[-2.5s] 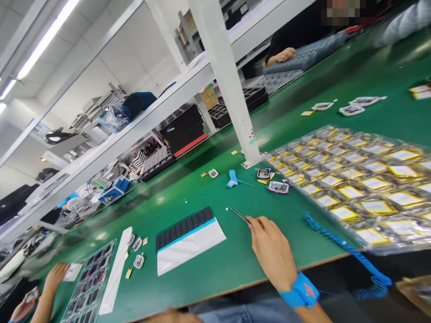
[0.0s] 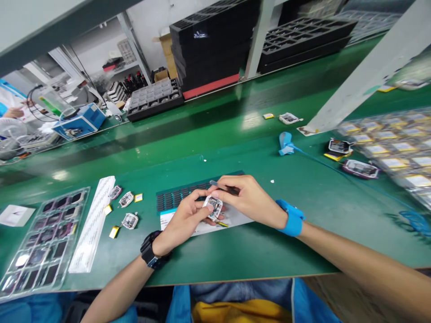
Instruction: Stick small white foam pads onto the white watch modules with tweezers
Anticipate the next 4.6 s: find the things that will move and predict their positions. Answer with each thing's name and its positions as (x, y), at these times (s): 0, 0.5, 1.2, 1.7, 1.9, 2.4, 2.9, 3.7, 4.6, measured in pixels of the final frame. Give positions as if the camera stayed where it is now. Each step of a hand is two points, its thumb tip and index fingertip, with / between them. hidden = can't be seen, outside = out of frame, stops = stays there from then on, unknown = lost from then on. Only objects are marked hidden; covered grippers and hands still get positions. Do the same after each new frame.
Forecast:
metal tweezers: (224, 188) (224, 185) (226, 221) (221, 221) (223, 218) (231, 171) (231, 182) (228, 210) (222, 207)
white watch module with yellow battery: (213, 207) (206, 204) (204, 209) (203, 210) (203, 211) (199, 201) (200, 204) (206, 206) (204, 206)
left hand: (223, 204)/(216, 196) (214, 195)/(208, 191) (219, 201)/(209, 203) (208, 206)/(213, 206) (210, 205)/(212, 206) (212, 195)/(209, 194) (214, 199)/(209, 195) (219, 203)/(209, 197) (220, 205)/(210, 199)
right hand: (211, 191)/(214, 199) (214, 187)/(211, 188) (220, 202)/(209, 201) (219, 203)/(213, 208) (215, 202)/(212, 210) (223, 171)/(216, 173) (232, 177)/(223, 175) (217, 197)/(210, 200) (213, 196)/(208, 202)

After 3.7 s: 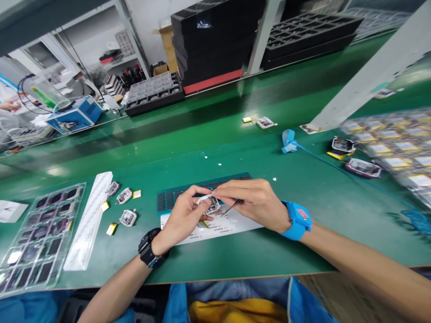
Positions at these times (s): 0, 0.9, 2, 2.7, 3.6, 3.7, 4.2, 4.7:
metal tweezers: (231, 207) (224, 204) (231, 188) (233, 200) (268, 193) (245, 185) (239, 185) (247, 171)
white watch module with yellow battery: (209, 204) (207, 203) (209, 207) (209, 201) (191, 195) stops
left hand: (222, 200)/(210, 194) (222, 202)/(211, 196) (212, 204)/(214, 206) (214, 196)/(214, 187) (207, 192)/(194, 189) (206, 191)/(191, 188) (208, 194)/(196, 189) (204, 193)/(196, 186)
right hand: (219, 194)/(212, 198) (215, 193)/(209, 199) (217, 201)/(217, 204) (213, 194)/(212, 199) (235, 201)/(238, 204) (227, 195)/(229, 197) (222, 193)/(223, 195) (230, 179)/(235, 180)

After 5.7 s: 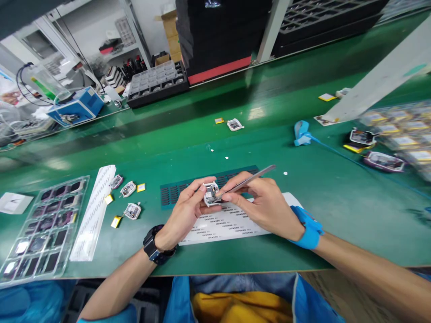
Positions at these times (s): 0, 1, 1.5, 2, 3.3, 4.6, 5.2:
metal tweezers: (245, 181) (252, 187) (250, 191) (256, 191) (256, 193) (281, 187) (275, 184)
white watch module with yellow battery: (211, 193) (211, 193) (210, 191) (209, 191) (210, 191) (219, 203) (219, 203)
left hand: (212, 183)/(216, 179) (210, 183)/(215, 179) (219, 199)/(216, 179) (218, 201)/(215, 179) (216, 202)/(215, 178) (228, 216)/(223, 192) (227, 216)/(224, 193)
right hand: (220, 191)/(220, 195) (224, 194)/(225, 199) (223, 197)/(221, 202) (226, 198)/(225, 199) (223, 197)/(225, 202) (260, 192)/(267, 190) (255, 193)/(262, 190)

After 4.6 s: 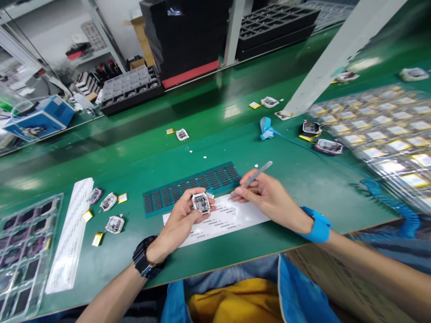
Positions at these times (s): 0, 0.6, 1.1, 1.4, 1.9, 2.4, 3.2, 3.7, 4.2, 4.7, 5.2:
metal tweezers: (251, 179) (246, 178) (242, 172) (227, 174) (239, 187) (238, 189) (248, 184) (242, 201) (242, 200) (236, 192) (225, 139)
white watch module with yellow battery: (201, 203) (201, 203) (200, 202) (198, 200) (186, 197) (184, 199) (181, 202) (184, 203) (184, 204) (185, 202) (184, 194)
small white foam pad: hidden hidden (221, 198) (201, 202) (197, 200) (196, 201) hidden hidden hidden hidden hidden
left hand: (209, 214)/(204, 192) (208, 214)/(204, 192) (207, 210)/(203, 188) (206, 208)/(201, 185) (205, 204)/(182, 191) (205, 205)/(183, 192) (198, 197)/(178, 193) (203, 201)/(184, 193) (203, 201)/(184, 193) (195, 211)/(182, 191) (190, 189)/(185, 175)
right hand: (233, 187)/(241, 184) (229, 189)/(238, 185) (224, 183)/(232, 177) (203, 188)/(215, 181) (208, 191)/(222, 193) (206, 193)/(221, 193) (217, 189)/(226, 189) (207, 201)/(214, 204) (206, 203)/(213, 205) (206, 200)/(213, 202) (215, 150)/(218, 149)

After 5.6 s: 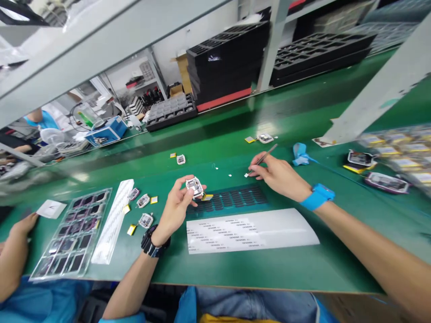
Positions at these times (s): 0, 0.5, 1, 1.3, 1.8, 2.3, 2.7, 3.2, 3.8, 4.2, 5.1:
metal tweezers: (263, 158) (261, 162) (257, 163) (259, 163) (263, 162) (236, 211) (234, 232) (246, 177) (237, 222) (235, 215) (235, 208)
white watch module with yellow battery: (195, 188) (169, 162) (160, 161) (154, 160) (154, 160) (154, 160) (154, 160) (154, 160) hidden hidden hidden
white watch module with yellow battery: (181, 160) (181, 160) (181, 160) (178, 157) (207, 189) (217, 210) (218, 214) (214, 205) (217, 210) (216, 209) (215, 206)
left hand: (197, 186)/(194, 179) (170, 155)/(170, 156) (171, 154)/(166, 153) (179, 153)/(175, 151) (204, 184)/(195, 172) (231, 208)/(224, 205) (230, 216)/(228, 215) (224, 204)/(223, 198) (230, 215)/(230, 208) (229, 212)/(225, 204) (224, 206)/(227, 204)
right hand: (247, 164)/(252, 166) (250, 166)/(251, 171) (249, 167)/(248, 171) (250, 166)/(249, 171) (249, 168)/(242, 173) (233, 199)/(219, 206) (235, 206)/(223, 213) (254, 177)/(241, 177) (242, 199)/(222, 204) (227, 203)/(221, 207) (222, 202)/(224, 208)

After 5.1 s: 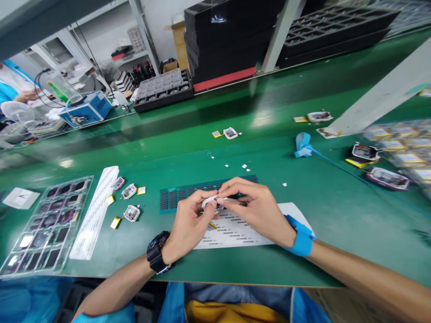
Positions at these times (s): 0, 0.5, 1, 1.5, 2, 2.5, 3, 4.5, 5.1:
metal tweezers: (232, 203) (231, 212) (231, 214) (235, 190) (234, 188) (267, 174) (271, 195) (279, 208) (275, 202)
right hand: (217, 196)/(219, 202) (225, 200)/(217, 204) (225, 200)/(220, 207) (221, 198)/(222, 204) (222, 200)/(221, 207) (261, 165)/(247, 195) (229, 200)/(227, 199) (231, 202)/(232, 210) (228, 200)/(231, 203)

